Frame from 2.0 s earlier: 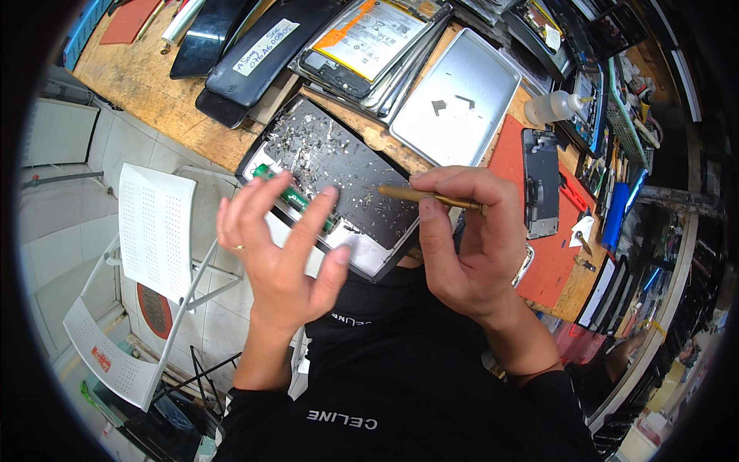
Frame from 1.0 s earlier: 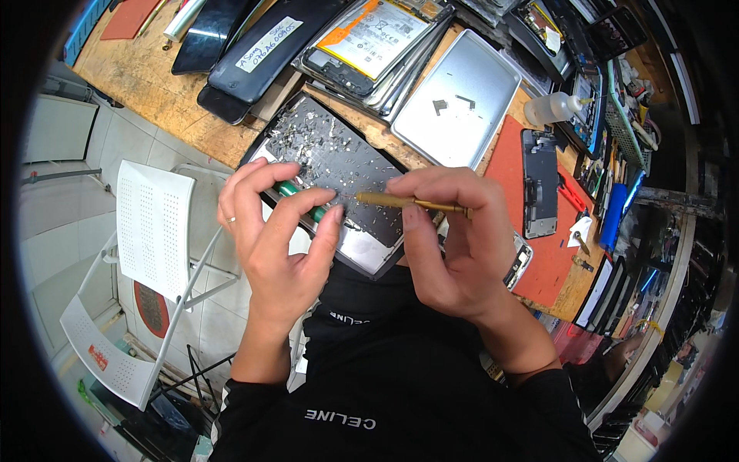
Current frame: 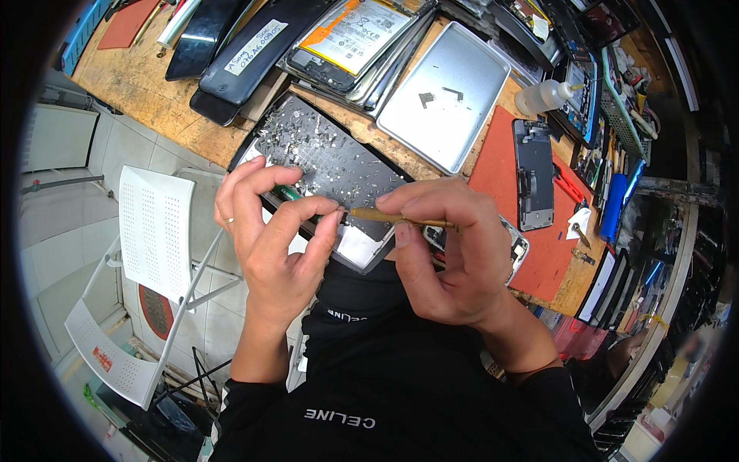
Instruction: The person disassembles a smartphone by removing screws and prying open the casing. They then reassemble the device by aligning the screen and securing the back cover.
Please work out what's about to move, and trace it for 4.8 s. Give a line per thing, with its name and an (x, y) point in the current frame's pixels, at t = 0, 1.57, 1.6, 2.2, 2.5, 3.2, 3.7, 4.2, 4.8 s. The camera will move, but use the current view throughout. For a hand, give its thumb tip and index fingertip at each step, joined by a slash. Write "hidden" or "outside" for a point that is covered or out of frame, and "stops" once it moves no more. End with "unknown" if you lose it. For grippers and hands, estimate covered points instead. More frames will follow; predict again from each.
gold precision screwdriver: (402, 218) (499, 195) (499, 195) hidden hidden hidden (536, 202) (524, 244) (511, 281)
opened white phone body: (491, 245) (496, 234) (496, 234) (486, 238) (491, 239) (486, 239) (500, 236) (513, 244) (551, 294)
small folded off-white paper: hidden (434, 218) (434, 218) (434, 218) (434, 218) (434, 218) (434, 218) (434, 218) (429, 246)
left hand: (328, 217)/(326, 209) (433, 269)/(413, 197) (433, 269)/(414, 197) (437, 265)/(420, 194) (440, 264)/(421, 193) (438, 264)/(422, 196) (440, 261)/(426, 191) (438, 249)/(419, 181) (444, 241)/(443, 221)
right hand: (403, 224)/(410, 207) (473, 195)/(522, 171) (473, 195)/(520, 171) (454, 201)/(470, 175) (460, 194)/(469, 166) (470, 198)/(473, 176) (512, 195)/(562, 147) (466, 272)/(498, 200) (487, 272)/(502, 242)

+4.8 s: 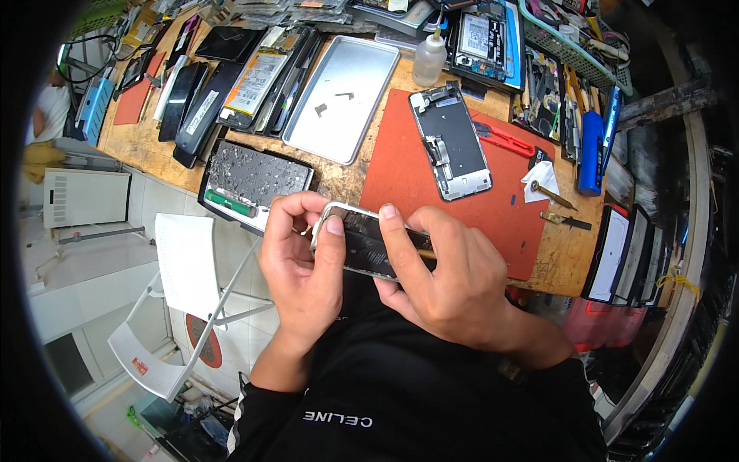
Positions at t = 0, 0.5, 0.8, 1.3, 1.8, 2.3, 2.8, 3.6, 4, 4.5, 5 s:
opened white phone body: (372, 245) (375, 249) (376, 251) (374, 261) (431, 247) (433, 249) (432, 255) (439, 262) stops
small folded off-white paper: (320, 226) (321, 236) (321, 241) (338, 233) (379, 187) (384, 190) (382, 197) (395, 209) stops
left hand: (335, 221)/(325, 203) (344, 226)/(330, 204) (345, 231)/(331, 208) (288, 225)/(308, 184) (344, 214)/(357, 189) (354, 216)/(357, 197) (361, 214)/(360, 208) (371, 227)/(376, 199) (372, 235)/(371, 206) (378, 245)/(377, 211) (368, 230)/(374, 207)
right hand: (402, 249)/(390, 212) (399, 267)/(392, 215) (399, 270)/(394, 220) (386, 300)/(377, 208) (496, 241)/(377, 226) (500, 233)/(377, 233) (485, 244)/(379, 231) (507, 244)/(386, 236) (490, 244)/(383, 234) (499, 245)/(391, 238) (501, 244)/(388, 240)

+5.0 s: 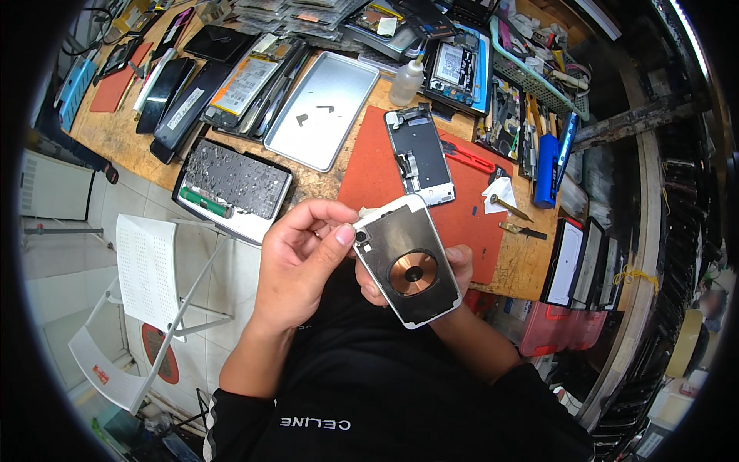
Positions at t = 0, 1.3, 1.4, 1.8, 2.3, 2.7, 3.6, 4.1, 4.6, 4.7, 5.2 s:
opened white phone body: (406, 261) (401, 262) (401, 262) (400, 263) (402, 264) (398, 263) (401, 236) (415, 220) (367, 223) stops
small folded off-white paper: (366, 213) (362, 211) (363, 210) (363, 214) (365, 213) (362, 212) hidden hidden (332, 197) (319, 206) (314, 210)
left hand: (346, 232)/(351, 211) (342, 239)/(342, 202) (339, 237)/(339, 199) (340, 239)/(339, 202) (342, 240)/(340, 203) (338, 237)/(335, 200) (298, 212)/(302, 200) (306, 220)/(309, 211) (247, 222)/(247, 213) (236, 224)/(236, 215) (194, 234)/(192, 230)
right hand: (465, 248)/(361, 245) (453, 253)/(352, 235) (453, 252)/(351, 235) (453, 252)/(353, 236) (456, 257)/(355, 234) (452, 256)/(350, 233) (450, 216)/(369, 217) (461, 208)/(383, 197) (375, 258)/(369, 186) (371, 257)/(363, 188) (418, 228)/(442, 165)

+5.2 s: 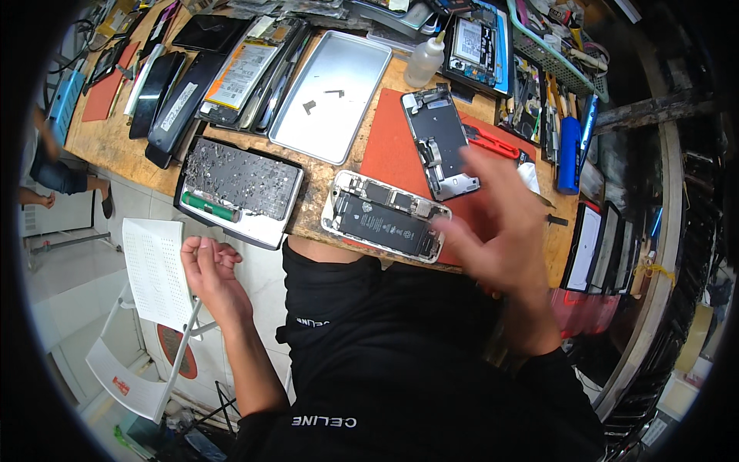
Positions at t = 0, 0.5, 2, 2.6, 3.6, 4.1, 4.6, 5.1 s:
black tray of screws with green screwdriver: (240, 191) (223, 208) (160, 6) outside hidden hidden hidden hidden
white tissue: (529, 176) (529, 176) (529, 176) (529, 176) (509, 181) (538, 98) (541, 103) (541, 103)
left hand: (201, 238)/(200, 232) (207, 248)/(191, 228) (144, 23)/(144, 23) outside (247, 219)/(252, 207) (254, 183)/(258, 171) (289, 204)/(282, 175) (276, 199)/(270, 181)
right hand: (442, 220)/(467, 153) (498, 212)/(510, 186) (499, 229)/(506, 206) (489, 232)/(500, 212) (520, 167)/(526, 163) (536, 121)/(542, 99) (428, 189)/(475, 153) (480, 155)/(468, 156)

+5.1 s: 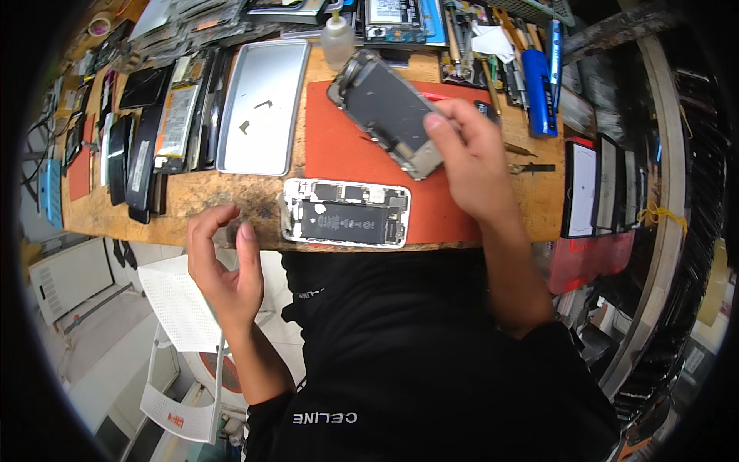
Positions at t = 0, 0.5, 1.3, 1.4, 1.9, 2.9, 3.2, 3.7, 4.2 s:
detached phone screen: (389, 114) (398, 148) (380, 157) (384, 155) (469, 145) (445, 144) stops
small folded off-white paper: (288, 216) (284, 214) (239, 241) (207, 248) hidden hidden hidden hidden hidden
slim metallic blue rotary pen: (555, 58) (555, 58) (555, 58) (555, 58) (555, 58) (555, 56) (553, 55) (580, 84) (545, 46)
left hand: (240, 223)/(229, 209) (273, 193)/(270, 201) (217, 229)/(225, 234) (182, 245)/(192, 246) (190, 204)/(190, 202) (333, 297)/(329, 299) (373, 273)/(376, 264) (320, 339)/(310, 329) (243, 329)/(222, 319)
right hand: (429, 120)/(419, 123) (452, 152)/(429, 157) (436, 159)/(416, 162) (446, 159)/(422, 157) (521, 161)/(501, 152) (540, 46)/(550, 55) (544, 66)/(550, 67) (557, 77)/(560, 63) (536, 45)/(548, 44)

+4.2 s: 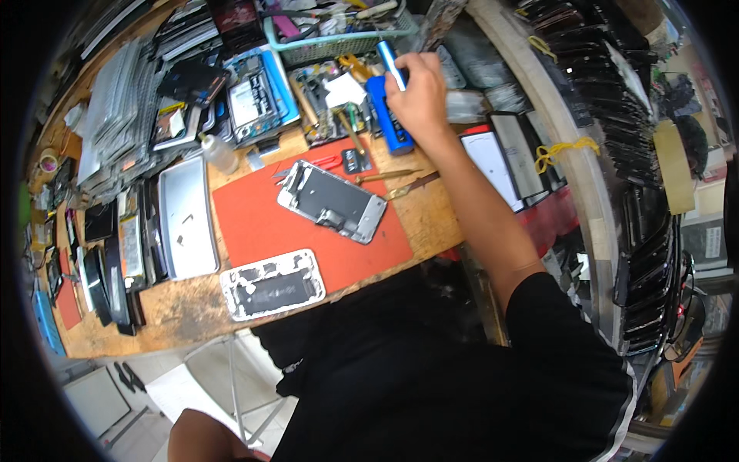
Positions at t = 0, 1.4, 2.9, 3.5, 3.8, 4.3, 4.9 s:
opened white phone body: (273, 285) (285, 289) (300, 285) (305, 285) stops
slim metallic blue rotary pen: (393, 67) (359, 96) stops
blue electric glue remover with metal rod: (389, 118) (392, 316) (313, 265) (290, 270) (278, 269) (255, 206) (205, 260)
left hand: (206, 384)/(181, 371) (338, 303)/(326, 267) (339, 306)/(341, 299) (345, 307)/(348, 298) (348, 305)/(352, 300) (345, 302)/(348, 305) (347, 308)/(351, 310)
right hand: (389, 70)/(400, 63) (395, 316)/(379, 283) (349, 278)/(314, 246) (334, 283)/(299, 247) (322, 279)/(289, 248) (301, 202)/(260, 184) (256, 245)/(216, 231)

